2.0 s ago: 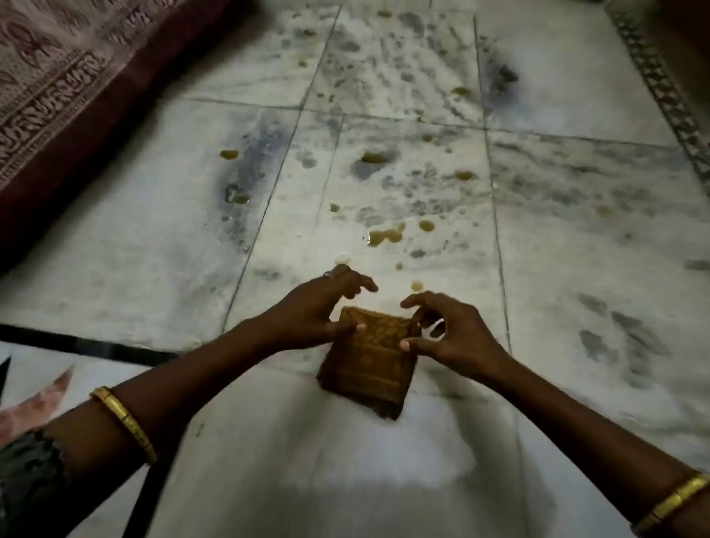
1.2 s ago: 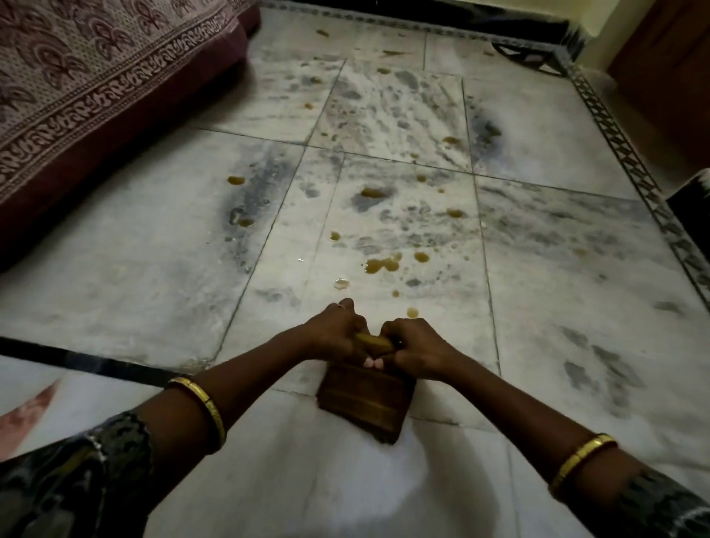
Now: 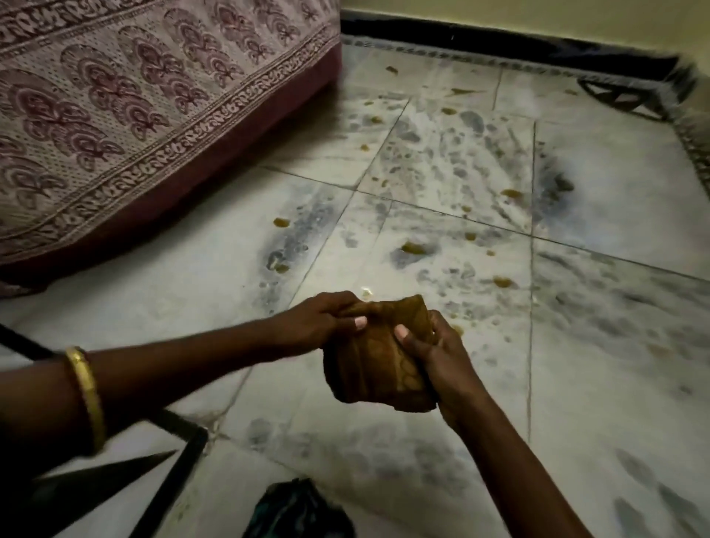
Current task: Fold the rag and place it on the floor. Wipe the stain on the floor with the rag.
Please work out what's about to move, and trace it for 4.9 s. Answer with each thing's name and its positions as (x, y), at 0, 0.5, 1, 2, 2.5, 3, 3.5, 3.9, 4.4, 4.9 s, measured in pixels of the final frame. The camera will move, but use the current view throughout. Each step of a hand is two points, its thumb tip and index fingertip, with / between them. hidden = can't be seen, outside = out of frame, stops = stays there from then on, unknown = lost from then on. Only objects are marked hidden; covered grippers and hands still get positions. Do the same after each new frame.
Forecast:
brown rag: (380, 355) (436, 366) (437, 410) (403, 360) (381, 295) (408, 284) (385, 309) (333, 256) (312, 264) (306, 206)
left hand: (372, 315)/(371, 319) (428, 354)/(419, 328) (392, 373)/(391, 346) (336, 349)/(338, 319) (344, 346)/(337, 313) (327, 349)/(313, 317) (339, 341)/(319, 306) (317, 342)/(291, 308) (299, 281)/(271, 261) (311, 279)/(284, 261)
right hand: (395, 323)/(399, 315) (464, 328)/(462, 334) (468, 401)/(482, 390) (376, 387)/(386, 343) (352, 307)/(366, 280) (376, 285)/(399, 263) (364, 328)/(372, 298) (302, 261)/(322, 238) (295, 282)/(297, 259) (290, 219)/(292, 199)

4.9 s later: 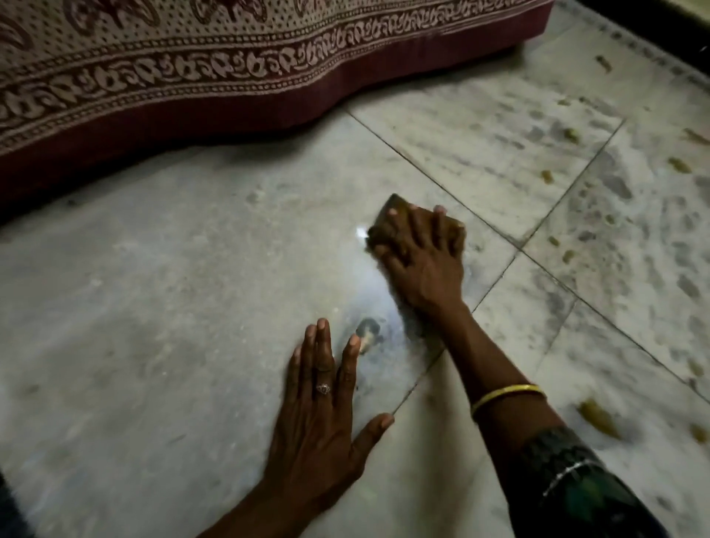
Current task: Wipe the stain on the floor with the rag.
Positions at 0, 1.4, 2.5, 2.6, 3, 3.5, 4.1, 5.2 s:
brown rag: (416, 238) (464, 395) (664, 509) (691, 506) (689, 483) (697, 508) outside outside
left hand: (387, 409)/(349, 340) (395, 444)/(392, 374) (570, 483)/(560, 421) (577, 483)/(569, 421) (564, 475)/(558, 412) (554, 473)/(557, 407) (564, 479)/(565, 416) outside
right hand: (382, 251)/(397, 215) (423, 421)/(442, 366) (611, 500)/(647, 469) (638, 494)/(674, 466) (636, 454)/(667, 437) (645, 520)/(666, 471) outside outside

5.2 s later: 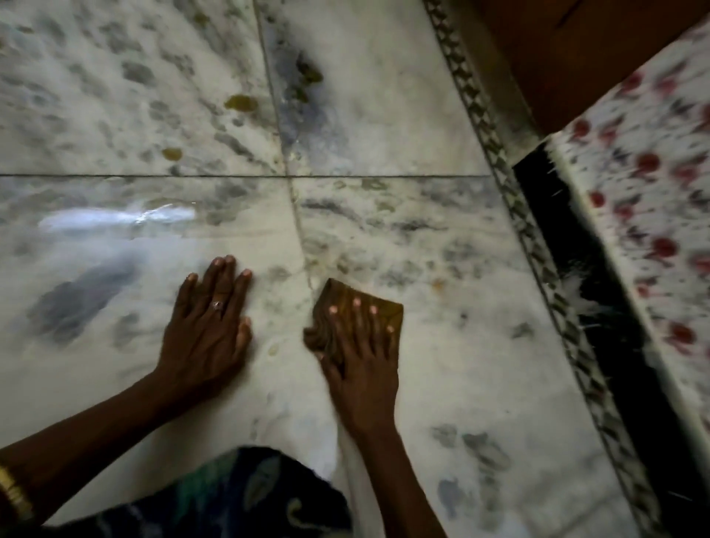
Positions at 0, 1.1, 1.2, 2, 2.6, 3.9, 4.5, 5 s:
brown rag: (355, 324) (327, 218) (312, 249) (295, 260) (228, 237) (26, 221) outside outside
left hand: (247, 317)/(244, 271) (281, 309)/(255, 259) (273, 305)/(240, 258) (236, 298)/(200, 250) (173, 271)/(125, 227) outside outside outside
right hand: (326, 348)/(340, 306) (290, 233)/(306, 201) (279, 273)/(289, 233) (268, 289)/(279, 249) (206, 276)/(207, 230) outside outside outside

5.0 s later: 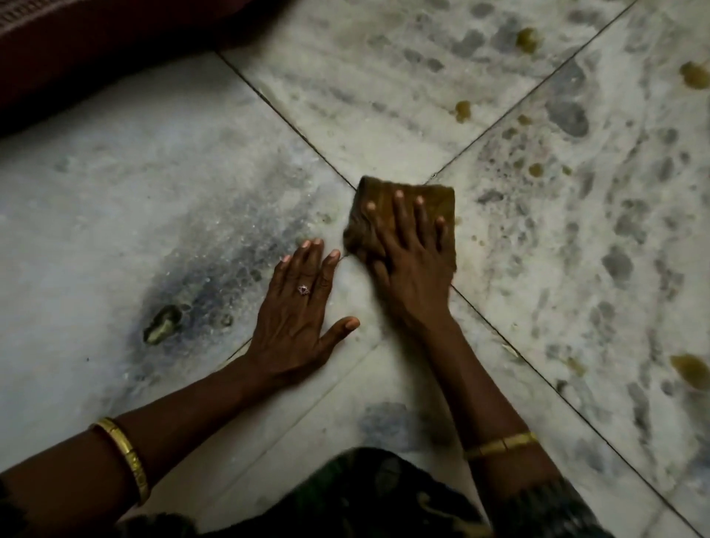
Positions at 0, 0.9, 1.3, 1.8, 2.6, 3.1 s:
brown rag: (402, 225) (463, 270) (547, 300) (604, 352) (636, 367) (636, 375)
left hand: (356, 308)/(331, 251) (390, 302)/(372, 246) (464, 297)/(440, 245) (539, 334)/(519, 269) (549, 301)/(542, 265) (555, 314)/(560, 271)
right hand: (370, 254)/(375, 204) (418, 291)/(445, 246) (499, 309)/(528, 274) (552, 351)/(586, 325) outside/(672, 344) (611, 325)/(654, 318)

